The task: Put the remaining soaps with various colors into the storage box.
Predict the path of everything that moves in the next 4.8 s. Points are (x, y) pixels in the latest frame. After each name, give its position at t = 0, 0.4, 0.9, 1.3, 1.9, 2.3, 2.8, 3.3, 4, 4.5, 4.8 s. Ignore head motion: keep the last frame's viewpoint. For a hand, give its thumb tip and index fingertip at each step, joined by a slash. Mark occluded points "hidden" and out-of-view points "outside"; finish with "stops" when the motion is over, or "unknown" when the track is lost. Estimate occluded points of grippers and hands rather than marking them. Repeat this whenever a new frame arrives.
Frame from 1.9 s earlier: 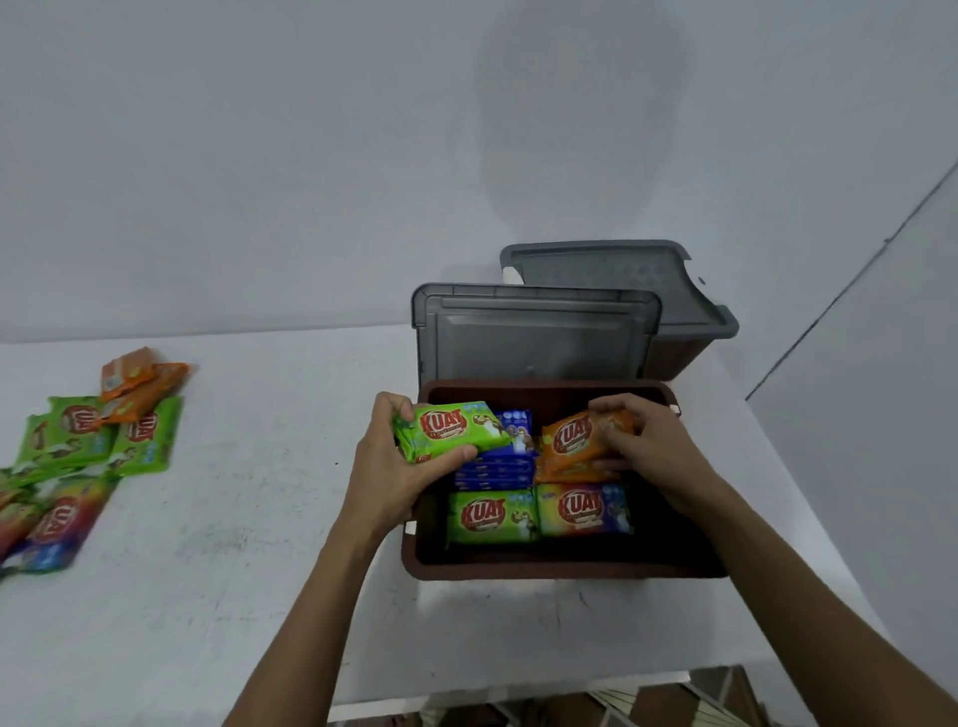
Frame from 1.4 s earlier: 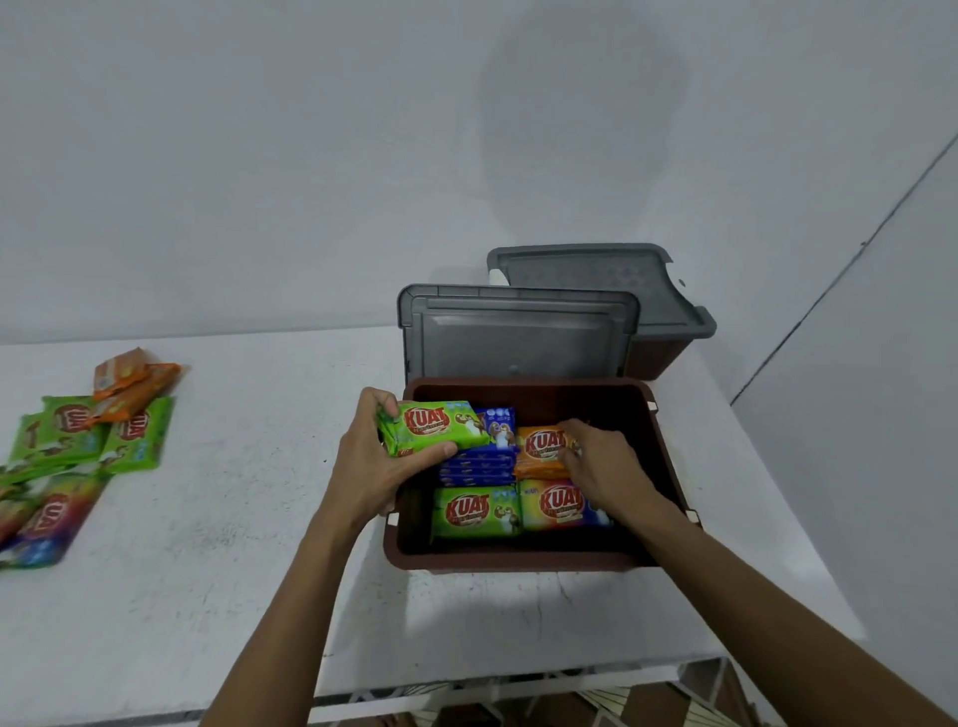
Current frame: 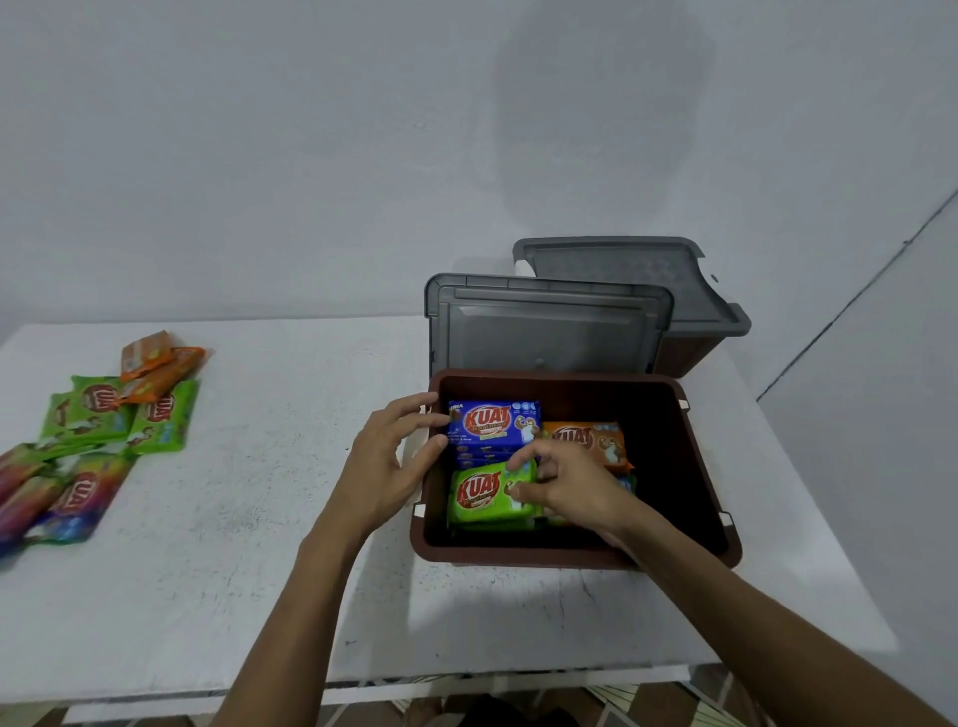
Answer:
green soap packet: (163, 415) (163, 415) (163, 415) (163, 415) (150, 413) (175, 409) (253, 400) (359, 359) (527, 455) (502, 487) (494, 492)
rainbow soap packet: (82, 496) (82, 496) (82, 496) (82, 496) (90, 478) (106, 478) (165, 461) (277, 426) (436, 381) (451, 398) (451, 398)
left hand: (446, 438)/(450, 413) (444, 439)/(447, 411) (406, 441)/(416, 416) (228, 449)/(237, 432) (112, 499)/(70, 480) (136, 472)/(80, 468) (200, 448)/(153, 428) (264, 384)/(247, 399) (403, 356)/(408, 352) (415, 373)/(421, 368) (418, 373)/(424, 369)
right hand: (509, 490)/(506, 471) (515, 495)/(516, 486) (506, 433)/(500, 433) (316, 367)/(312, 370) (141, 448)/(122, 430) (178, 440)/(181, 433) (258, 405)/(243, 385) (375, 351)/(356, 339) (553, 448)/(536, 429) (523, 478)/(521, 466) (515, 483)/(527, 486)

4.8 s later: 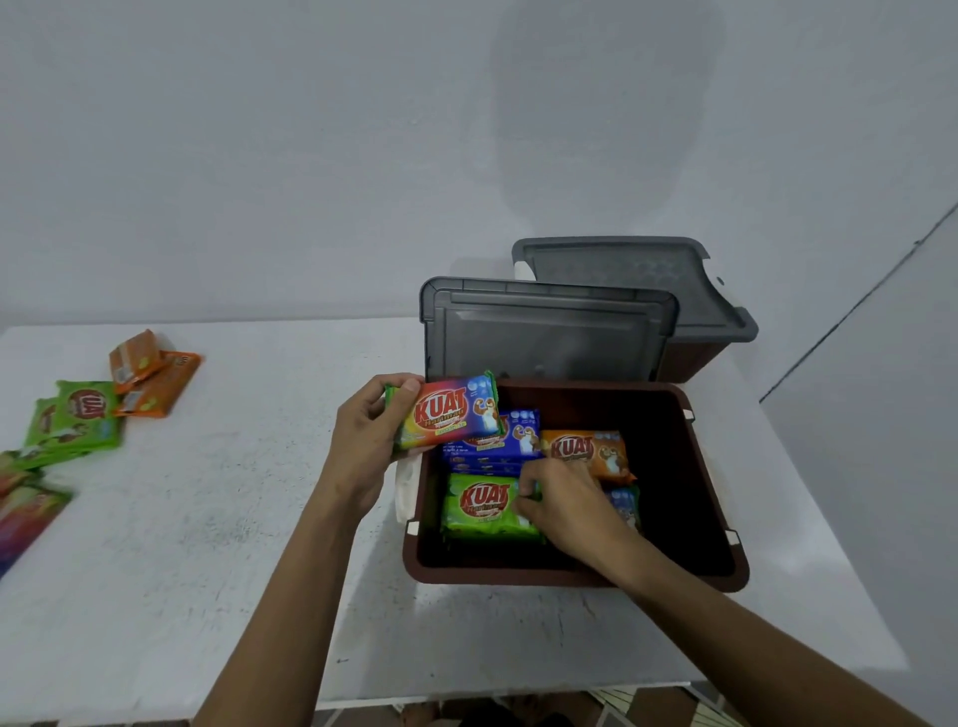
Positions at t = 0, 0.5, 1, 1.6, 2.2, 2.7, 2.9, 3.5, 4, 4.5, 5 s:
rainbow soap packet: (446, 411) (484, 414) (542, 439) (599, 504) (588, 510) stops
rainbow soap packet: (24, 520) (24, 520) (24, 520) (24, 520) (24, 520) (24, 520) (24, 520) (33, 517) (42, 519) (116, 467) (244, 386)
orange soap packet: (162, 384) (162, 384) (162, 384) (162, 384) (162, 384) (162, 384) (162, 384) (150, 379) (159, 374) (185, 386) (308, 360)
left hand: (412, 383)/(419, 379) (452, 381)/(459, 376) (475, 401)/(481, 391) (452, 437)/(450, 416) (451, 440)/(449, 419) (382, 441)/(388, 427) (283, 448)/(288, 433) (46, 504)/(7, 498) (54, 510)/(10, 501) (116, 452)/(56, 416) (216, 403)/(187, 363)
right hand: (514, 496)/(526, 500) (552, 421)/(554, 413) (579, 440)/(580, 411) (620, 494)/(617, 466) (598, 504)/(604, 465) (464, 409)/(457, 392) (341, 389)/(341, 376) (132, 414)/(114, 397) (138, 420)/(147, 413) (211, 369)/(199, 361) (359, 342)/(339, 330)

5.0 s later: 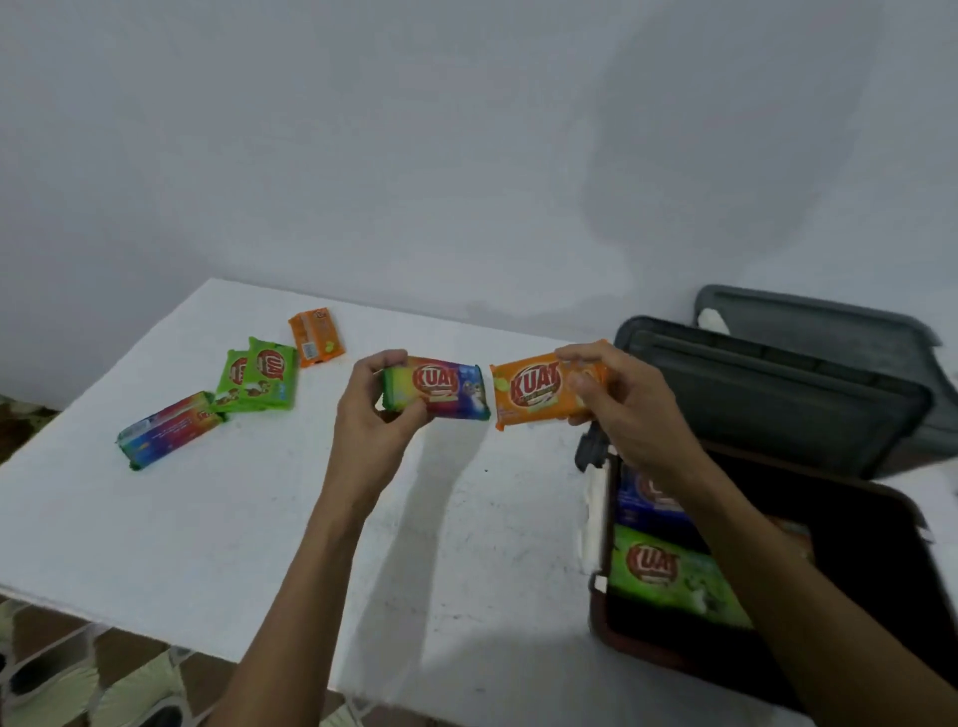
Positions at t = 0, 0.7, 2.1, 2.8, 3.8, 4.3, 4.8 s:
rainbow soap packet: (437, 388) (670, 455) (706, 474) (818, 598) (793, 610) stops
orange soap packet: (545, 388) (846, 514) (787, 544) stops
left hand: (422, 402)/(406, 359) (647, 462)/(647, 412) (682, 478)/(677, 422) (671, 496)/(692, 464) (629, 483)/(641, 459) (388, 415)/(393, 391) (288, 394)/(251, 366)
right hand: (574, 374)/(556, 357) (893, 507)/(871, 479) (757, 492)/(750, 451) (857, 594)/(848, 561) (775, 517)/(774, 495) (465, 379)/(468, 363) (312, 351)/(309, 330)

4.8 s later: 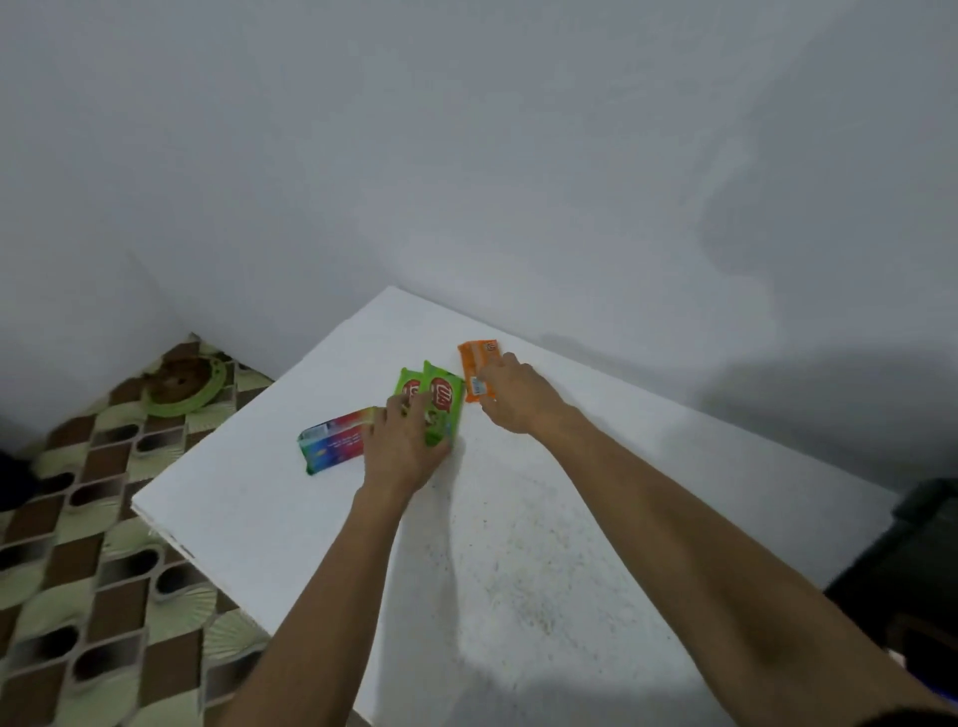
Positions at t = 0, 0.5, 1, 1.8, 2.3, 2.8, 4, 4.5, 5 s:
green soap packet: (440, 400) (439, 398) (447, 424) (660, 527) outside outside outside outside outside
orange soap packet: (481, 367) (485, 365) (519, 399) (854, 602) outside outside outside stops
left hand: (455, 436)/(424, 397) (453, 432)/(421, 392) (464, 442)/(433, 409) (662, 552)/(643, 509) outside/(949, 662) outside outside outside outside/(920, 692)
right hand: (487, 395)/(485, 370) (478, 397)/(476, 381) (517, 437)/(508, 407) (889, 594)/(867, 567) outside outside outside outside outside

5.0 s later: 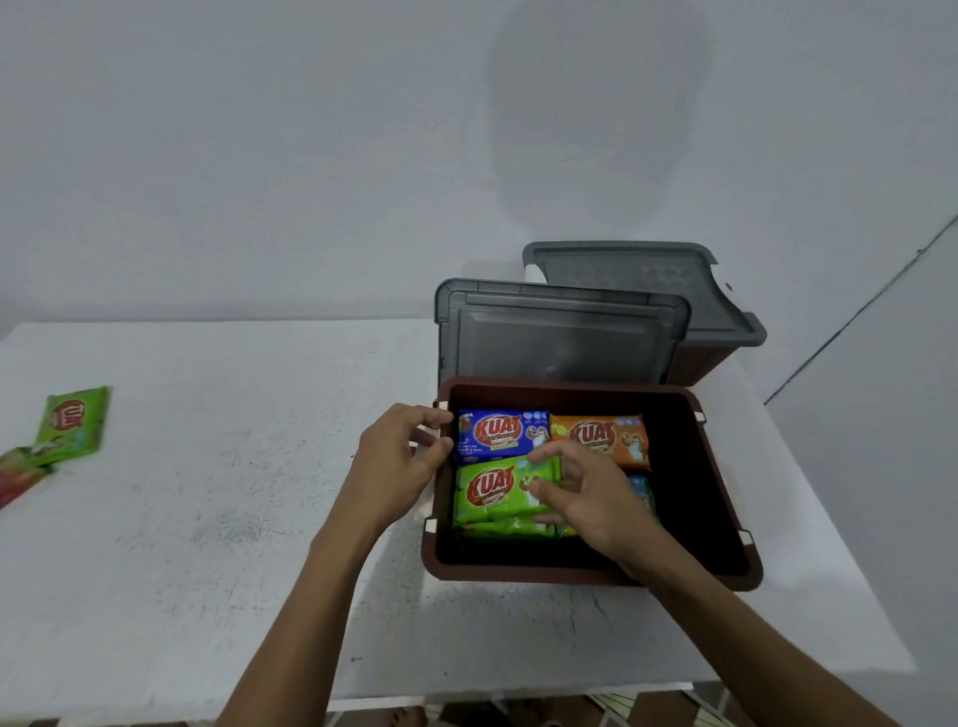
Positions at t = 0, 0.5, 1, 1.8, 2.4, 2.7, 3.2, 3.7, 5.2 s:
green soap packet: (70, 423) (70, 423) (70, 423) (70, 423) (84, 411) (119, 422) (207, 377) (411, 389) (502, 490)
rainbow soap packet: (19, 474) (19, 474) (19, 474) (19, 474) (14, 493) (39, 501) (96, 437) (303, 390) (466, 418)
left hand: (447, 433)/(449, 412) (446, 434)/(448, 411) (418, 431)/(425, 414) (41, 484)/(35, 469) (10, 492)/outside (49, 495)/outside (110, 455)/(38, 411) (317, 412)/(257, 340) (476, 436)/(441, 386)
right hand: (528, 483)/(526, 465) (525, 488)/(528, 474) (549, 426)/(535, 433) (102, 409)/(92, 399) (73, 439)/(83, 434) (121, 447)/(117, 399) (224, 379)/(189, 363) (428, 384)/(402, 371) (508, 486)/(514, 466)

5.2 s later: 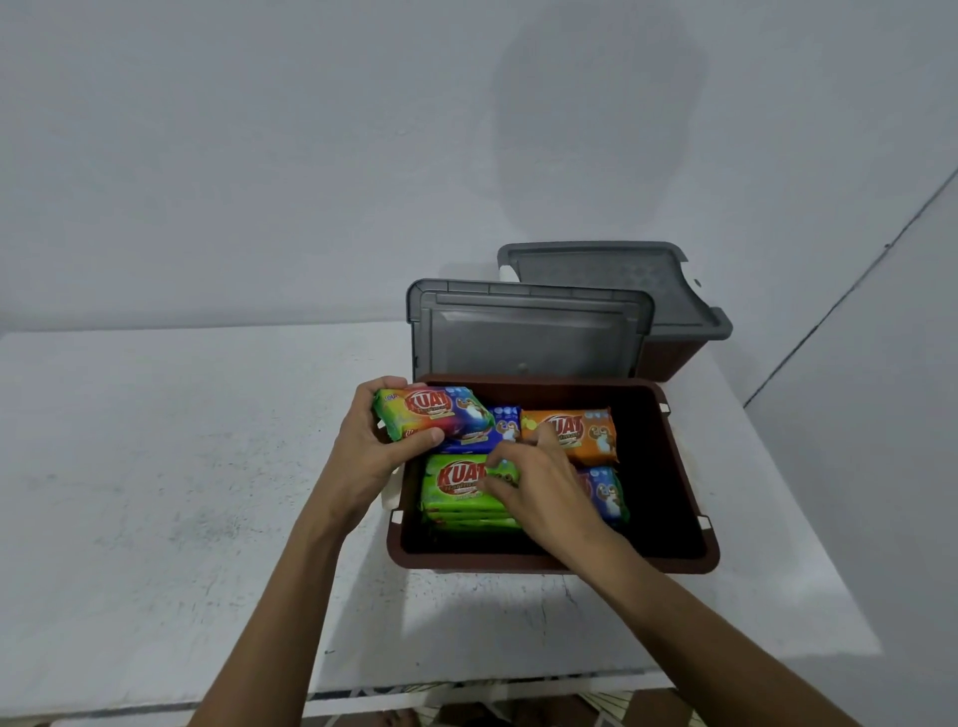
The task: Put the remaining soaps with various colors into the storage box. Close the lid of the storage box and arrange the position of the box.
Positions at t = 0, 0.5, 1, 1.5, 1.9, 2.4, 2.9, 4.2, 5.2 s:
rainbow soap packet: (434, 412) (465, 419) (571, 428) (575, 489) (570, 492) (575, 492) (575, 492) hidden hidden
gray storage box lid: (528, 334) (528, 334) (528, 334) (528, 334) (528, 334) (523, 338) (517, 337) (535, 446) (533, 465)
left hand: (439, 428)/(407, 381) (466, 449)/(445, 387) (479, 442)/(464, 395) (461, 442)/(453, 410) (462, 446)/(456, 417) (443, 357)/(426, 338) (406, 322)/(403, 357) (419, 413)/(419, 391) (420, 428)/(403, 463)
right hand: (475, 478)/(483, 459) (511, 412)/(500, 386) (604, 416)/(596, 396) (594, 482)/(595, 459) (584, 485)/(587, 462) (628, 341)/(634, 357) (617, 338)/(628, 375) (667, 427)/(668, 410) (667, 444)/(680, 441)

